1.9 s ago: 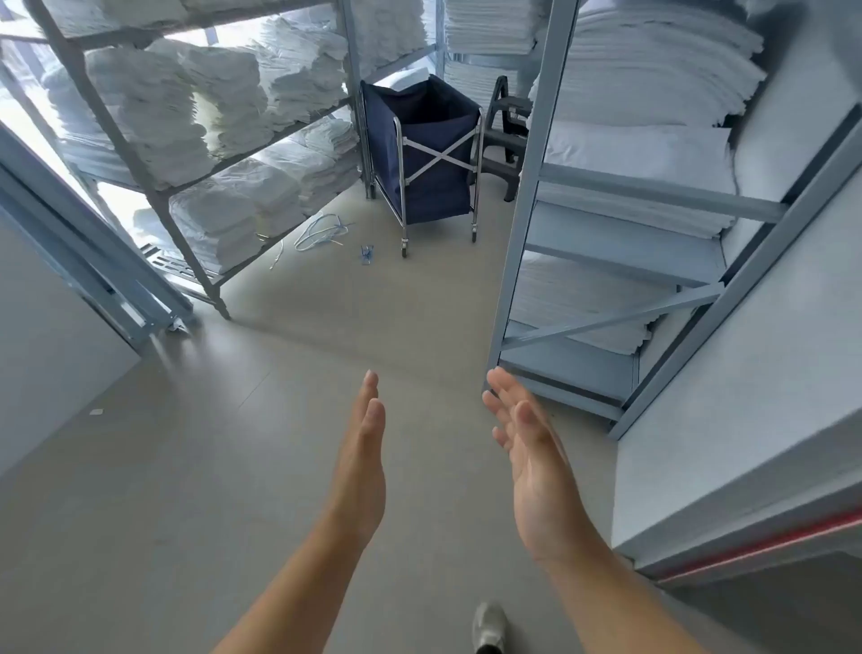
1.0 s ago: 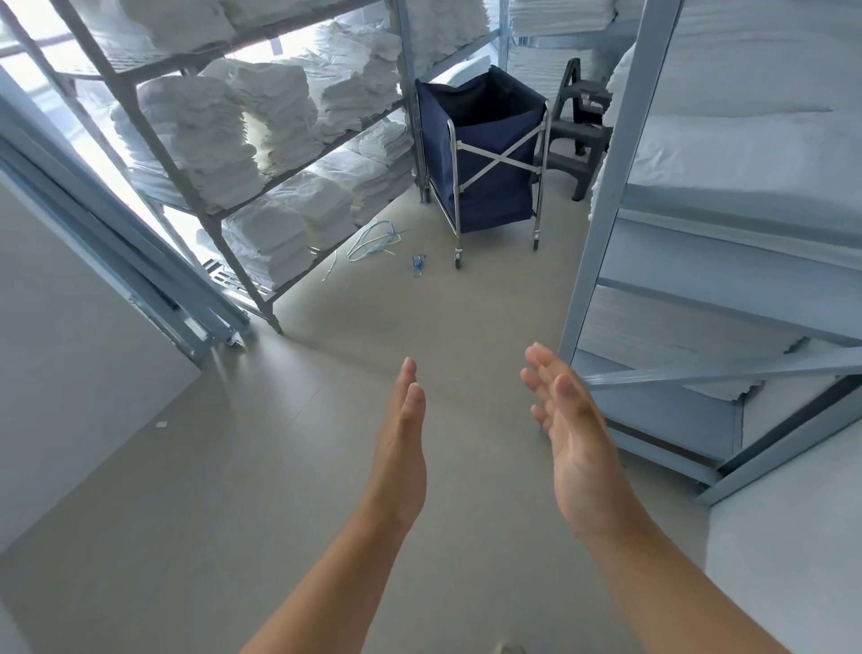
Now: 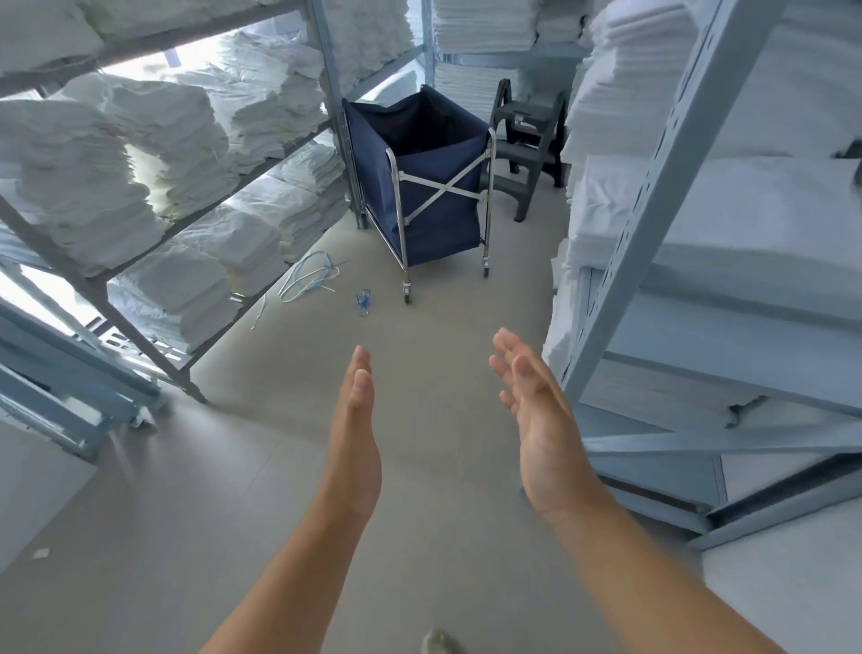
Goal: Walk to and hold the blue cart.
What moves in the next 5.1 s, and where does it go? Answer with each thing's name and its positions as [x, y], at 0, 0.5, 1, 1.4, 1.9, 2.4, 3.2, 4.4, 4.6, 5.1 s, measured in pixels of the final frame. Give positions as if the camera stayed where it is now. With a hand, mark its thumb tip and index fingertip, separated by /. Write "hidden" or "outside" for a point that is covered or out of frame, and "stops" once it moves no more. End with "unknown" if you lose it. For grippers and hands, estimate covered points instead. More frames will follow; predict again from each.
left hand: [366, 376]/[366, 341] [347, 306]/[353, 291] [379, 229]/[376, 233] [386, 188]/[382, 193] [383, 145]/[383, 155] [376, 122]/[380, 133] [415, 93]/[414, 104] [439, 78]/[434, 83] [432, 74]/[426, 88] [422, 67]/[416, 74]
right hand: [517, 362]/[490, 326] [469, 282]/[457, 269] [458, 205]/[450, 210] [456, 167]/[450, 175] [438, 126]/[438, 135] [423, 95]/[427, 107] [459, 74]/[458, 84] [478, 54]/[479, 59] [471, 47]/[474, 51] [457, 58]/[465, 45]

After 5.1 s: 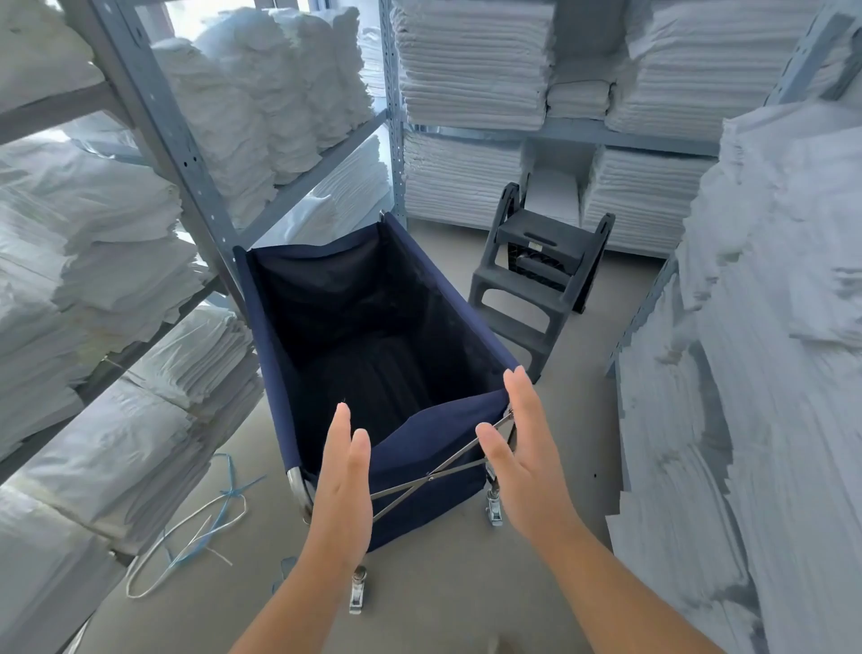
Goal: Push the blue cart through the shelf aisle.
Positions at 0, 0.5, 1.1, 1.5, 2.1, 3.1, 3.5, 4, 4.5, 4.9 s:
blue fabric laundry cart: [377, 371] [377, 371] [377, 371] [362, 363] [364, 372] [386, 419] [393, 437] [400, 470] [403, 506] [400, 545]
left hand: [356, 425]/[342, 396] [365, 385]/[327, 366] [332, 415]/[280, 409] [333, 440]/[282, 417] [331, 458]/[282, 434] [340, 555]/[298, 513] [337, 604]/[294, 553] outside/[286, 617] outside outside
right hand: [478, 423]/[503, 367] [485, 359]/[496, 330] [483, 369]/[490, 345] [489, 372]/[491, 344] [499, 390]/[496, 360] [534, 493]/[541, 448] [545, 535]/[556, 483] [562, 613]/[579, 549] outside/[600, 643] outside

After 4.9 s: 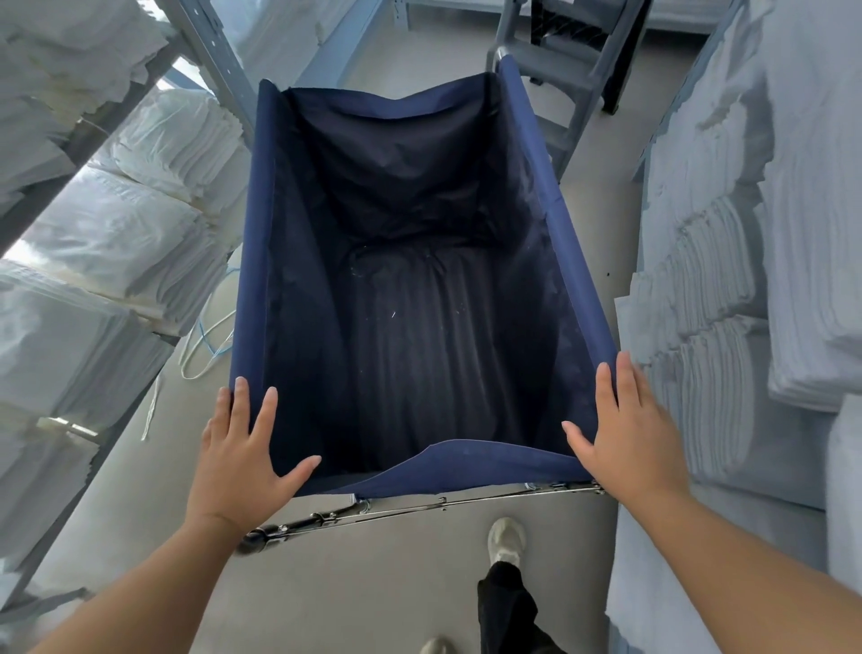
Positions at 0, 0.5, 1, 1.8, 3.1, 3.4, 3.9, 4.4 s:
blue fabric laundry cart: [412, 294] [395, 365] [388, 443] outside outside outside outside outside
left hand: [313, 455]/[270, 394] [275, 551]/[237, 476] outside/[216, 566] outside outside outside outside outside
right hand: [568, 425]/[607, 369] [558, 530]/[605, 470] [565, 636]/[614, 570] outside outside outside outside outside

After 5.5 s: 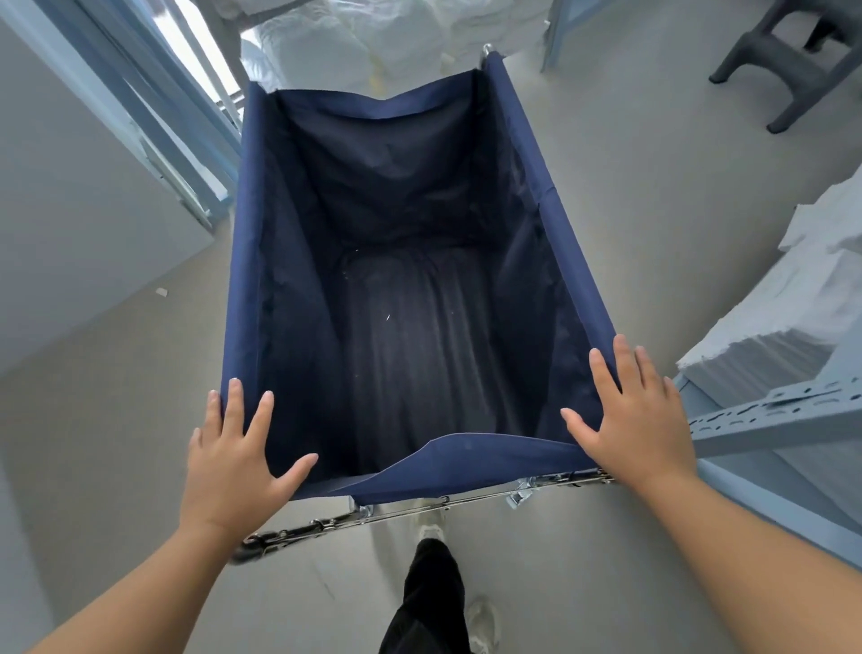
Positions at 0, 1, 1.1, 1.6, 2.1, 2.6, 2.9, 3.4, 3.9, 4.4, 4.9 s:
blue fabric laundry cart: [404, 297] [350, 254] [342, 252] [301, 242] [267, 234] [241, 230] [236, 227] [227, 228] [211, 230] [182, 236] [165, 225]
left hand: [310, 454]/[267, 403] [297, 417]/[250, 399] [295, 416]/[249, 398] [280, 406]/[236, 399] [269, 392]/[225, 394] [260, 371]/[218, 388] [274, 360]/[229, 384] [299, 364]/[247, 383] [291, 354]/[238, 382] [284, 357]/[221, 374] [266, 306]/[226, 352]
right hand: [572, 415]/[600, 359] [529, 333]/[545, 295] [522, 326]/[537, 289] [487, 290]/[499, 259] [458, 263]/[468, 233] [432, 236]/[438, 207] [421, 217]/[422, 190] [403, 194]/[397, 170] [380, 186]/[370, 164] [350, 181]/[333, 155] [335, 166]/[307, 138]

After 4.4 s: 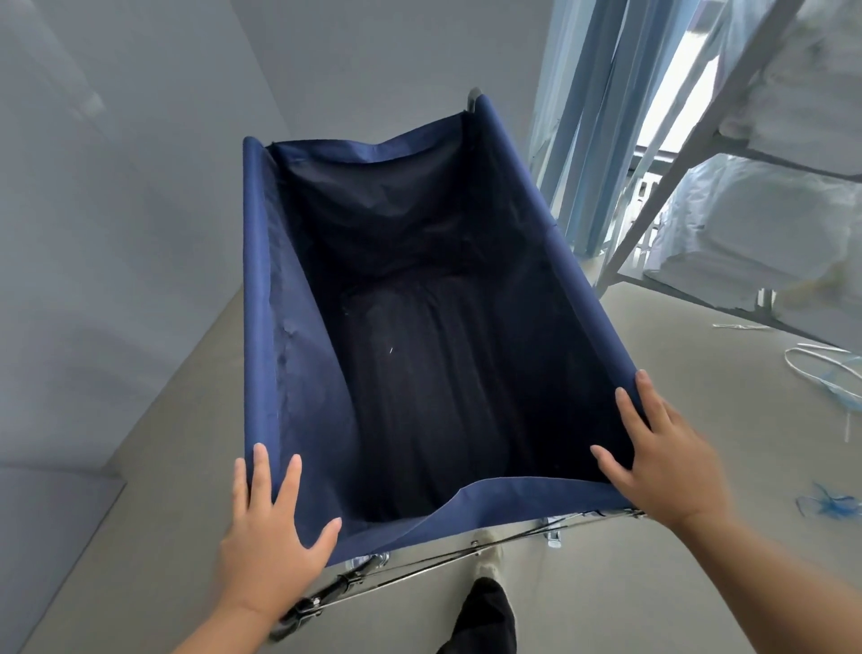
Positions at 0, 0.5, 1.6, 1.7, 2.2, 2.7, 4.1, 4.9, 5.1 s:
blue fabric laundry cart: [414, 334] [421, 304] [468, 244] [474, 241] [492, 222] [478, 205] [444, 149] [424, 123] [417, 120]
left hand: [339, 523]/[301, 465] [378, 476]/[329, 446] [467, 412]/[403, 396] [473, 407]/[407, 391] [500, 375]/[429, 367] [497, 357]/[429, 353] [489, 281]/[431, 277] [475, 231]/[417, 237] [466, 227]/[410, 229]
right hand: [599, 447]/[621, 398] [612, 402]/[624, 348] [642, 281]/[644, 254] [645, 281]/[643, 248] [646, 247]/[637, 215] [635, 226]/[624, 196] [580, 152]/[569, 130] [546, 127]/[532, 103] [536, 121]/[521, 98]

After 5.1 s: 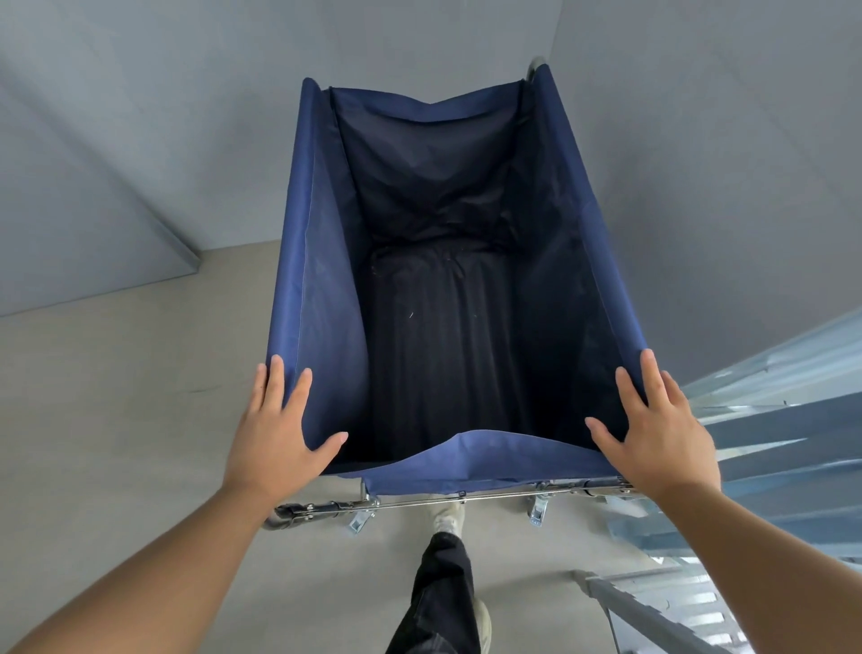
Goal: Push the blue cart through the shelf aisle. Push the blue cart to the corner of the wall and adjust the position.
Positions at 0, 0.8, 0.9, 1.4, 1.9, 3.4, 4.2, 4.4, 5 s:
blue fabric laundry cart: [444, 287] [451, 237] [452, 230] [460, 197] [467, 172] [498, 118] [527, 135] [529, 134] [533, 139]
left hand: [341, 433]/[304, 373] [360, 368]/[323, 317] [361, 361]/[325, 307] [368, 318]/[336, 269] [379, 275]/[347, 241] [581, 177]/[626, 114] [601, 169]/[639, 134] [604, 168]/[639, 137] [616, 169]/[652, 131]
right hand: [591, 420]/[622, 376] [590, 357]/[618, 318] [589, 349]/[617, 311] [585, 313]/[613, 277] [585, 282]/[612, 249] [594, 225]/[648, 211] [618, 216]/[661, 206] [624, 213]/[668, 202] [641, 213]/[683, 201]

